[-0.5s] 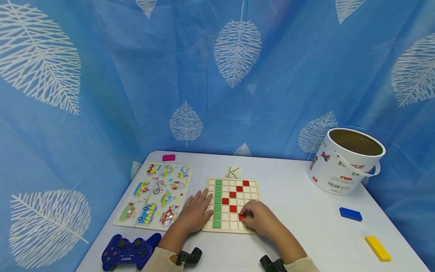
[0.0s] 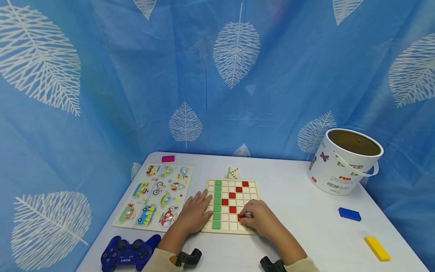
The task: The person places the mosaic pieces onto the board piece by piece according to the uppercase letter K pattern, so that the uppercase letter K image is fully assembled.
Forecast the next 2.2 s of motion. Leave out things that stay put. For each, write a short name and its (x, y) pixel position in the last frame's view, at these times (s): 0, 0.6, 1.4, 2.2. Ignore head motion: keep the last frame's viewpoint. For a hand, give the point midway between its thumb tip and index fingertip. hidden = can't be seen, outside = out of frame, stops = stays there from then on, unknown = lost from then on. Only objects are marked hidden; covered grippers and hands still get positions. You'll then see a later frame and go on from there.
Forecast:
red square mosaic tile: hidden (275, 222) (250, 224) (252, 225)
right hand: (242, 218) (272, 225) (249, 227) (249, 230)

